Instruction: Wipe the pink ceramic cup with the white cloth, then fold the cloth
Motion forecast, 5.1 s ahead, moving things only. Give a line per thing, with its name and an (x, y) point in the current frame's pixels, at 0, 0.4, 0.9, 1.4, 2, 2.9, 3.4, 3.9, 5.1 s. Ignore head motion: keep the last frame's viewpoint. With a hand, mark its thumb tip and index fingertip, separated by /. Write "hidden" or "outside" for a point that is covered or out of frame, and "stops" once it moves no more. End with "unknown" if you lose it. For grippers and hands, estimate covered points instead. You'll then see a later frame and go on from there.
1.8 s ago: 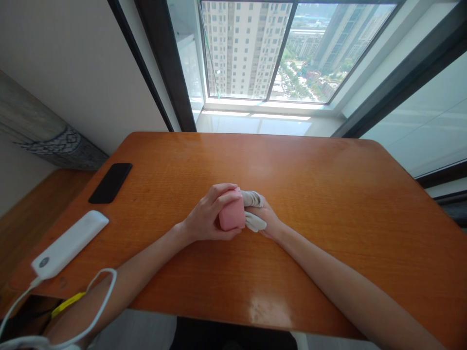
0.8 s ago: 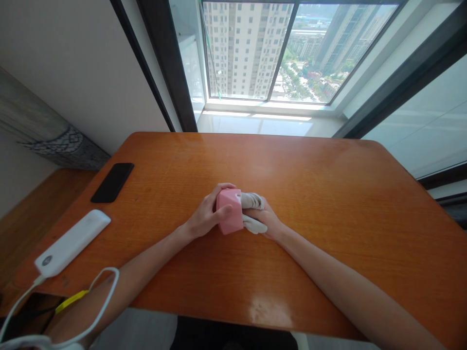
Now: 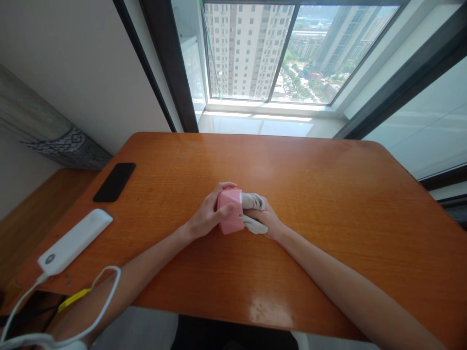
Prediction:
left hand: (234, 206)/(235, 188) (239, 225)/(245, 202) (232, 191)/(237, 195) (216, 199)/(231, 190) (229, 233)/(236, 205) (225, 194)/(235, 196) (228, 245)/(239, 207) (229, 231)/(237, 204) (236, 214)/(234, 191)

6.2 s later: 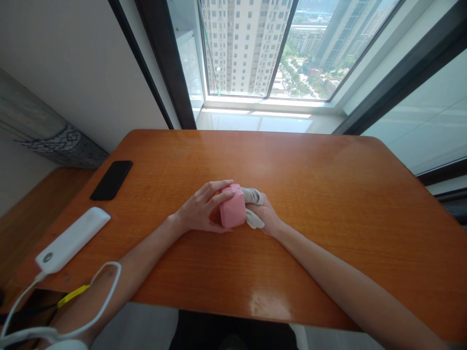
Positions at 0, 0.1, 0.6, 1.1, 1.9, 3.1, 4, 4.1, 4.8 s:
left hand: (230, 231)/(235, 193) (232, 232)/(235, 189) (234, 223)/(231, 185) (229, 201)/(232, 191) (223, 223)/(233, 206) (234, 217)/(230, 184) (222, 223)/(228, 184) (225, 237)/(232, 194) (234, 230)/(234, 186)

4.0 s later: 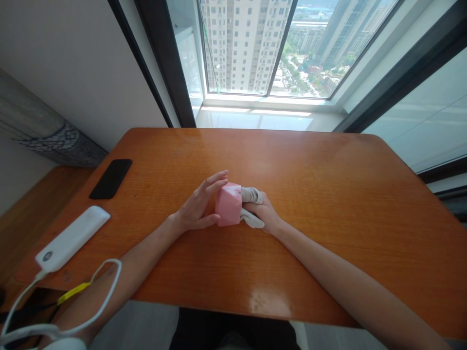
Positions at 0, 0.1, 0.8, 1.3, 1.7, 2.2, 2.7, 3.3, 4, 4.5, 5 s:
left hand: (222, 221)/(228, 182) (225, 235)/(232, 193) (234, 228)/(234, 184) (235, 211)/(230, 183) (226, 188)/(232, 190) (217, 222)/(229, 185) (224, 228)/(233, 202) (230, 229)/(232, 186) (221, 188)/(230, 183) (212, 196)/(224, 174) (230, 233)/(236, 203)

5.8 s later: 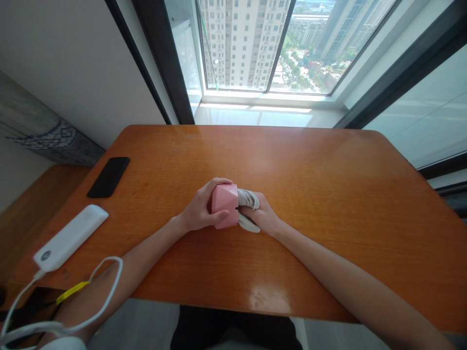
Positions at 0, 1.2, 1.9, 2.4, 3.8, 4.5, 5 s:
white cloth: (248, 206) (245, 205) (244, 206) (243, 208) (240, 211) (244, 216) (252, 213)
left hand: (232, 215)/(231, 185) (224, 227)/(232, 195) (220, 186)/(228, 185) (219, 177)/(231, 188) (227, 226)/(229, 181) (218, 247)/(225, 188) (227, 227)/(226, 206)
right hand: (237, 210)/(237, 209) (237, 208)/(235, 208) (234, 209)/(235, 211) (235, 211)/(233, 213) (231, 217)/(227, 217) (228, 222)/(227, 219) (231, 221)/(229, 205)

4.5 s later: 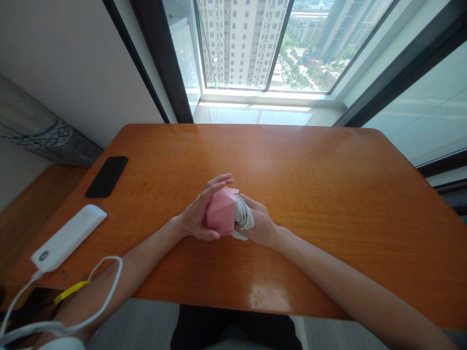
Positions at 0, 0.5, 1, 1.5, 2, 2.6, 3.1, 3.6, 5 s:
white cloth: (243, 215) (252, 212) (251, 212) (249, 215) stops
left hand: (218, 247)/(224, 186) (226, 226)/(225, 205) (229, 228)/(232, 212) (229, 241)/(229, 191) (222, 250)/(232, 185) (229, 244)/(219, 207) (229, 244)/(227, 188) (225, 249)/(226, 177) (228, 249)/(223, 179)
right hand: (227, 221)/(226, 218) (230, 220)/(228, 204) (230, 223)/(227, 203) (234, 219)/(230, 216) (233, 224)/(231, 222) (234, 223)/(230, 213) (232, 222)/(231, 214) (233, 224)/(229, 219) (233, 222)/(230, 212)

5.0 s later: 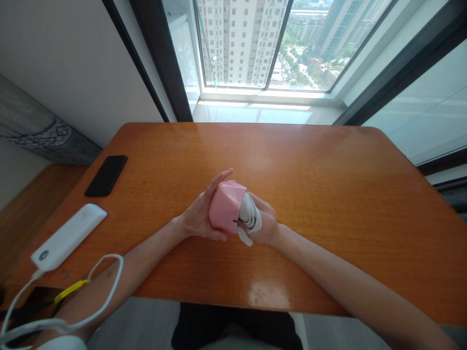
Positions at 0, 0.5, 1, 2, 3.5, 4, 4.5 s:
left hand: (228, 247)/(223, 177) (233, 234)/(222, 193) (223, 245)/(224, 175) (231, 233)/(222, 185) (233, 234)/(210, 190) unknown
right hand: (233, 221)/(230, 211) (234, 219)/(233, 210) (228, 229)/(229, 222) (230, 215)/(234, 193) (230, 217)/(231, 202) (232, 215)/(231, 209) (235, 221)/(233, 217)

